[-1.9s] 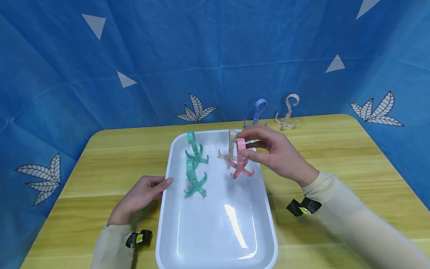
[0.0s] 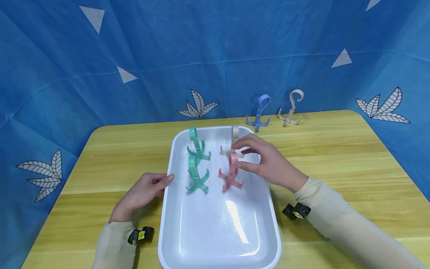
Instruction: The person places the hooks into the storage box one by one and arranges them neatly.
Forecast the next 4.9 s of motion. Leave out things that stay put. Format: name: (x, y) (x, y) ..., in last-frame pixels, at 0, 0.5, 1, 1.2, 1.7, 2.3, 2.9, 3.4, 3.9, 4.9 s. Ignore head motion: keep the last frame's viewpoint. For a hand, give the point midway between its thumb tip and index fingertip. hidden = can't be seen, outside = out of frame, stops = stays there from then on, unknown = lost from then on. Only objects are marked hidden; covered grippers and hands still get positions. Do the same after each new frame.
blue plastic hook: (259, 113) (259, 113) (259, 113) (259, 113) (259, 113) (260, 112) (260, 113) (262, 112) (268, 114) (280, 122)
right hand: (234, 157) (255, 141) (276, 118) (279, 110) (275, 99) (267, 95) (265, 98) (266, 97) (270, 99) (284, 105)

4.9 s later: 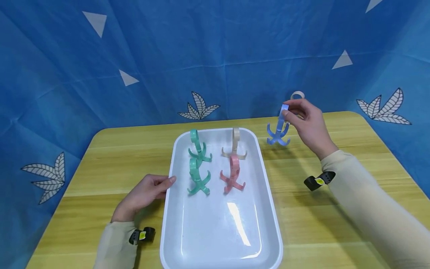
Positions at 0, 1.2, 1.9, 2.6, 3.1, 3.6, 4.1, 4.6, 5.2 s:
blue plastic hook: (280, 126) (283, 143) (268, 173) (236, 200) (213, 203) (200, 209) (197, 207) stops
right hand: (284, 108) (286, 122) (272, 155) (235, 186) (212, 194) (198, 203) (195, 199) (207, 183) (230, 170)

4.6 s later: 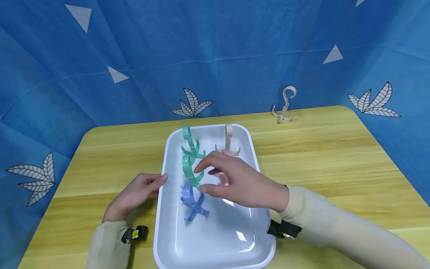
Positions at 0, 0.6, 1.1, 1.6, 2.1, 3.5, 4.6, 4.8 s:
right hand: (200, 179) (223, 166) (254, 147) (282, 117) (294, 107) (299, 90) (291, 91) (291, 93)

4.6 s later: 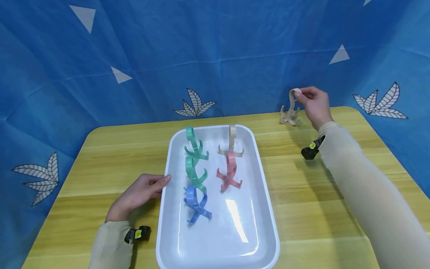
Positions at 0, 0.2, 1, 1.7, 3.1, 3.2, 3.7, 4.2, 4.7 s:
beige plastic hook: (292, 108) (291, 109) (291, 111) (293, 118) (292, 140) (292, 142) (285, 155) (274, 169) (254, 185)
right hand: (295, 92) (295, 94) (295, 93) (294, 99) (294, 120) (294, 123) (288, 138) (279, 155) (253, 172)

